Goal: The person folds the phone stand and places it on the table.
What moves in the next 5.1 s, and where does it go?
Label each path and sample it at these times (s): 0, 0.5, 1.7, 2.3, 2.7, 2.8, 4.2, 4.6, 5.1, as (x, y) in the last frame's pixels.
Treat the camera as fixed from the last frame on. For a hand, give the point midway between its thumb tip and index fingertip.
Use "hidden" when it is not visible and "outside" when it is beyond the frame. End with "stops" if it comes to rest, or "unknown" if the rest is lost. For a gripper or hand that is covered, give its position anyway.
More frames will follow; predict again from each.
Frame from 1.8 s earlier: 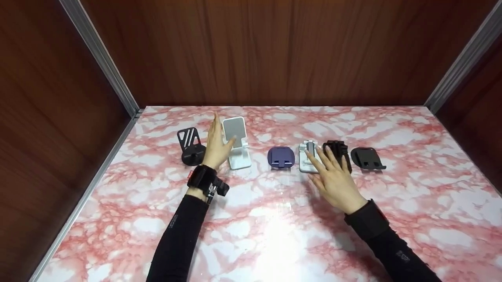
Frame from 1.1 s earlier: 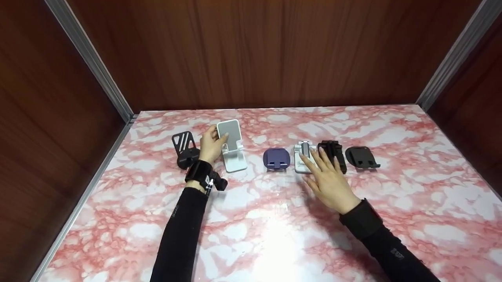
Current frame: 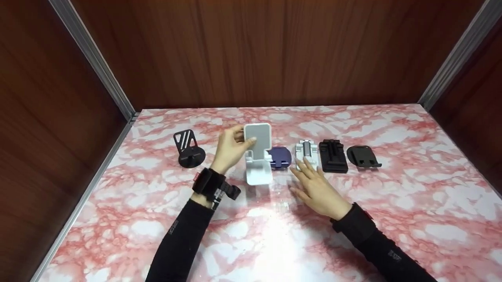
white folding phone stand: (258, 154) (277, 160) (289, 162) (292, 163) (292, 162) (291, 162) (286, 163) (286, 162) (278, 156)
left hand: (259, 131) (278, 137) (290, 149) (297, 159) (279, 143) (278, 146) (279, 165) (280, 167) (272, 160)
right hand: (295, 175) (293, 176) (300, 165) (304, 160) (304, 162) (303, 162) (297, 168) (296, 168) (300, 162)

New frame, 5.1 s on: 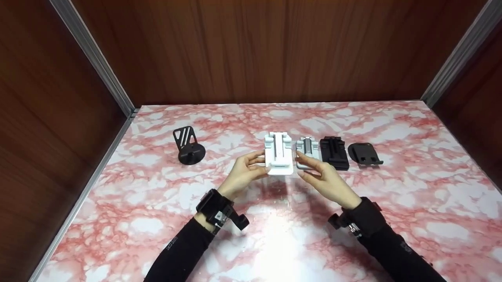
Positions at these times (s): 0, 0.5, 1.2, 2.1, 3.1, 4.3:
white folding phone stand: (278, 153) (260, 144) (250, 149) stops
left hand: (272, 157) (255, 148) (247, 149) (246, 152) (262, 141) unknown

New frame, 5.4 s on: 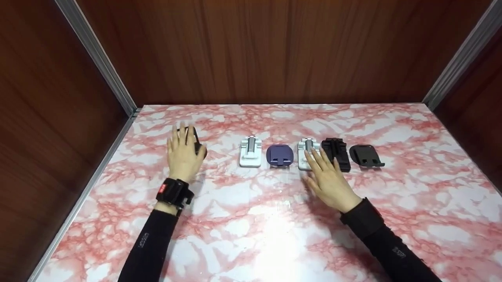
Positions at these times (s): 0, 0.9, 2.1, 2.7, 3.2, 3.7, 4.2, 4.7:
black slotted phone stand with round base: (196, 146) (191, 146) (246, 147) (271, 158) (274, 158) (276, 158) stops
left hand: (201, 131) (187, 137) (244, 137) (270, 147) (269, 151) (270, 153) (274, 157) (276, 158)
right hand: (309, 161) (305, 164) (279, 160) (278, 162) (285, 157) (288, 153) stops

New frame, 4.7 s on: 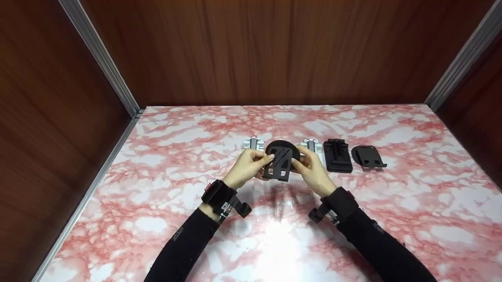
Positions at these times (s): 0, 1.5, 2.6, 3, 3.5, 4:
black slotted phone stand with round base: (281, 160) (278, 160) (277, 164) (275, 162) (257, 150) (231, 142)
left hand: (278, 158) (276, 154) (275, 160) (274, 157) (257, 145) (231, 138)
right hand: (292, 153) (286, 153) (284, 156) (284, 154) (292, 153) (307, 156)

